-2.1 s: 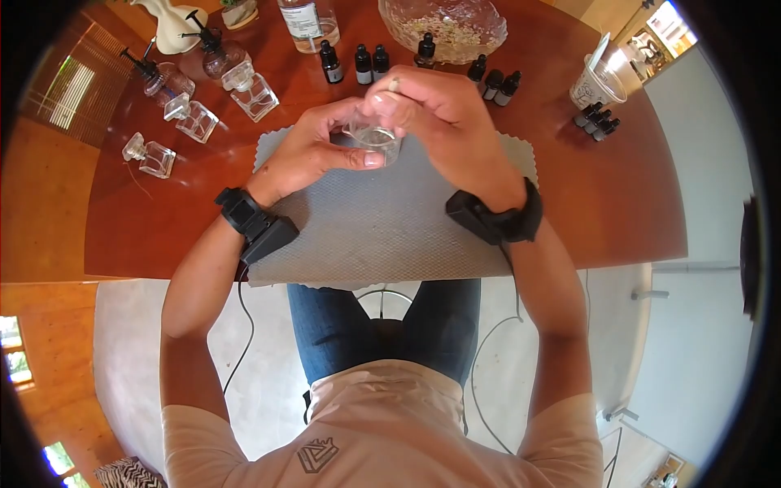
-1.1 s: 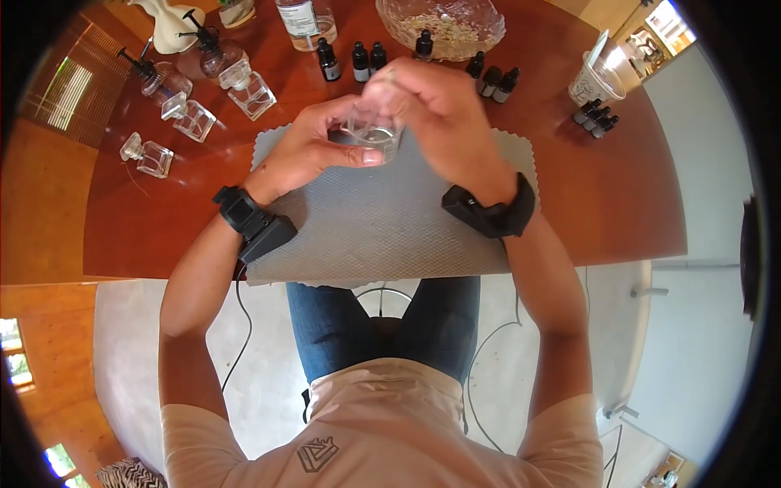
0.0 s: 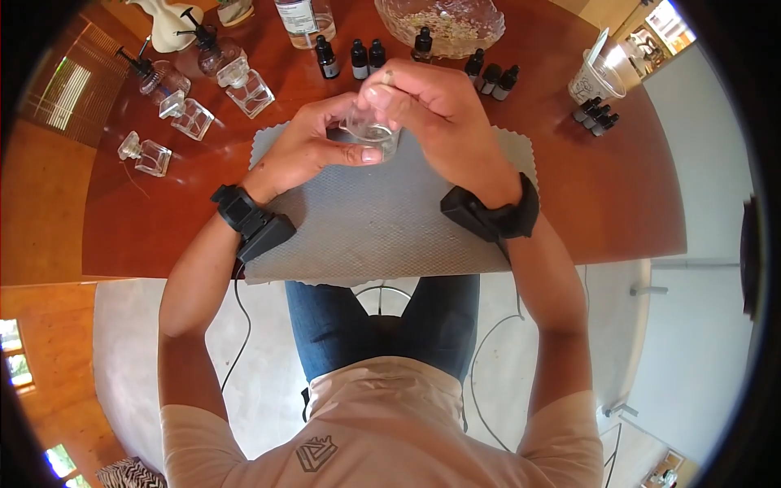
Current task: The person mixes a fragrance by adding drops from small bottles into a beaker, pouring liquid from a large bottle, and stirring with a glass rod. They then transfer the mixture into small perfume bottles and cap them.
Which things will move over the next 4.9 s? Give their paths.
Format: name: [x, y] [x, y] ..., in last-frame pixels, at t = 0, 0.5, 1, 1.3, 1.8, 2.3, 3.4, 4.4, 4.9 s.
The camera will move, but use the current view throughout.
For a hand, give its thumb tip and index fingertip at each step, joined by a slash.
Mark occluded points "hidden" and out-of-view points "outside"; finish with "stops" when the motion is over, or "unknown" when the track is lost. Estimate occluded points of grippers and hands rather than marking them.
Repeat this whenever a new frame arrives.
glass stirring rod: [379, 101] [395, 101] [385, 99] [398, 98] [376, 99] [370, 108] [374, 108] [381, 104] [387, 94]
right hand: [377, 92]/[380, 100] [390, 85]/[396, 94] [388, 82]/[387, 88] [392, 82]/[396, 91] [381, 83]/[382, 92] [377, 93]/[376, 103] [382, 85]/[375, 97] [390, 90]/[387, 100] [386, 82]/[390, 90]

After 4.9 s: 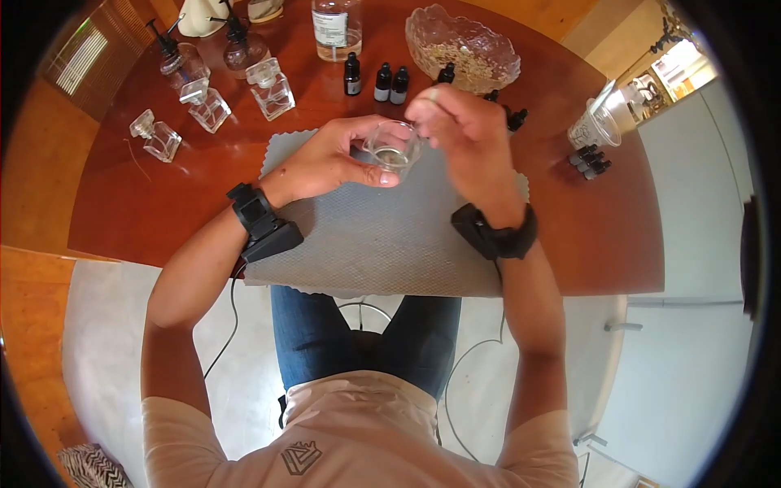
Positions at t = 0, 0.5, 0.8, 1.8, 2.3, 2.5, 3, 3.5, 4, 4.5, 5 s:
glass stirring rod: [416, 124] [398, 132] [395, 131] [408, 126] [412, 134] [405, 128] [410, 133] [416, 134] [425, 131] [428, 123] [417, 136]
right hand: [418, 114]/[419, 121] [408, 126]/[406, 129] [406, 124]/[405, 128] [415, 117]/[411, 124] [416, 127]/[415, 137] [413, 119]/[413, 125] [413, 128]/[409, 134] [426, 118]/[422, 127] [429, 118]/[429, 126] [431, 119]/[430, 128] [416, 129]/[418, 135]

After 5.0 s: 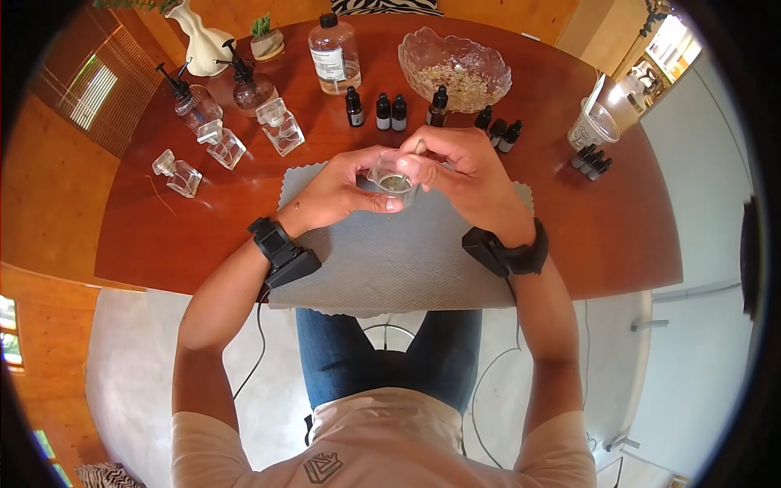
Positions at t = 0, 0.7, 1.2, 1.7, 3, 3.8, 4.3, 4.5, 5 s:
glass stirring rod: [411, 162] [414, 156] [402, 168] [403, 158] [412, 167] [399, 165] [394, 156] [397, 164] [401, 157]
right hand: [409, 156]/[412, 161] [410, 144]/[425, 156] [397, 161]/[397, 168] [406, 145]/[400, 153] [412, 155]/[412, 162] [403, 159]/[402, 167] [400, 151]/[399, 156] [404, 159]/[404, 164] [403, 148]/[402, 153]

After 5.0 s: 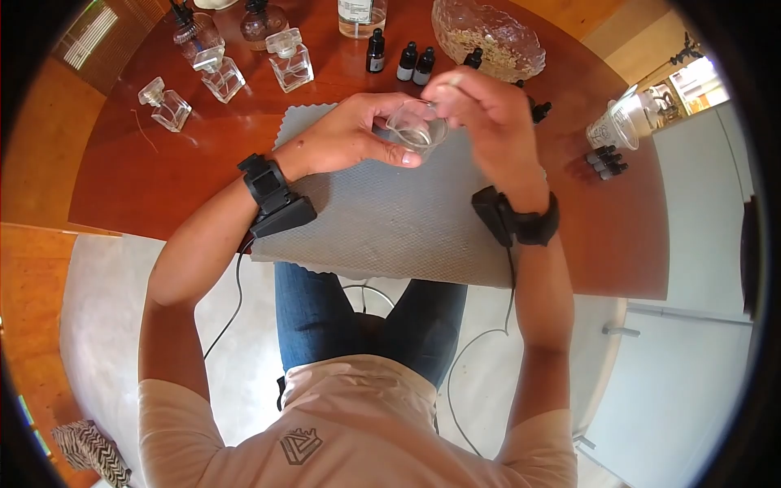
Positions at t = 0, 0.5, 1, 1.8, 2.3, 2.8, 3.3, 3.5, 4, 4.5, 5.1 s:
glass stirring rod: [434, 107] [443, 120] [419, 110] [440, 113] [430, 118] [432, 110] [441, 117] [435, 109] [432, 116] [423, 110] [422, 112]
right hand: [440, 97]/[435, 104] [449, 107]/[443, 117] [424, 107]/[419, 113] [447, 99]/[444, 103] [435, 111]/[433, 117] [441, 99]/[436, 102] [447, 106]/[445, 114] [443, 101]/[441, 105] [439, 108]/[434, 113] [432, 100]/[429, 107] [432, 108]/[429, 112]

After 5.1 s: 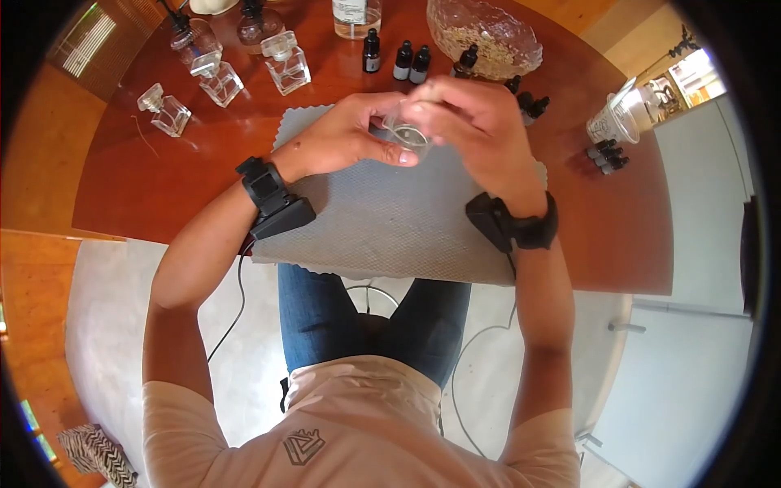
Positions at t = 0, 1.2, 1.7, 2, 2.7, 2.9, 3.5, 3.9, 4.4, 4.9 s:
glass stirring rod: [416, 110] [418, 109] [441, 112] [441, 110] [432, 115] [422, 106] [404, 113] [406, 108] [433, 108] [418, 115]
right hand: [426, 105]/[423, 110] [428, 107]/[427, 115] [441, 99]/[438, 106] [440, 100]/[439, 107] [437, 106]/[435, 110] [429, 98]/[428, 106] [417, 109]/[415, 113] [423, 100]/[419, 103] [434, 97]/[431, 100] [425, 107]/[423, 113]

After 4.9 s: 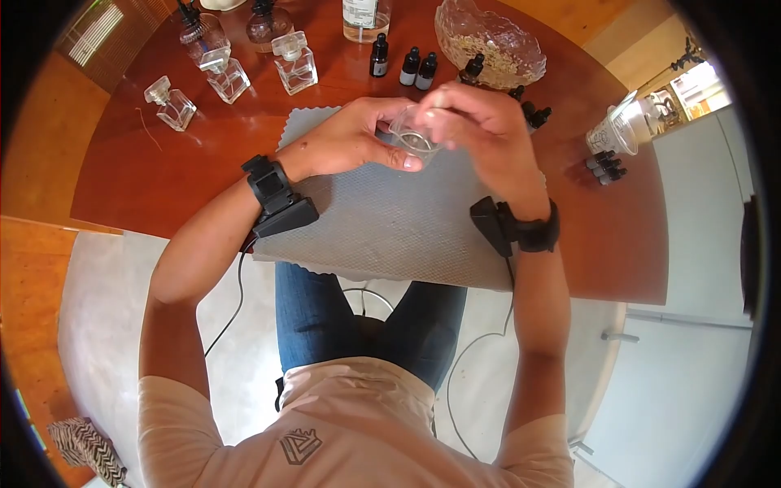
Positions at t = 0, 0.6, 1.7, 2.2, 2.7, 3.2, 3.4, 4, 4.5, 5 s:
glass stirring rod: [426, 121] [450, 112] [438, 124] [444, 116] [439, 123] [444, 115] [442, 117] [435, 122] [443, 117] [446, 117]
right hand: [432, 113]/[430, 119] [451, 100]/[448, 105] [444, 112]/[443, 119] [445, 104]/[448, 108] [440, 117]/[441, 128] [444, 98]/[449, 109] [438, 111]/[440, 119] [430, 116]/[437, 118] [437, 109]/[443, 117] [445, 112]/[445, 121]

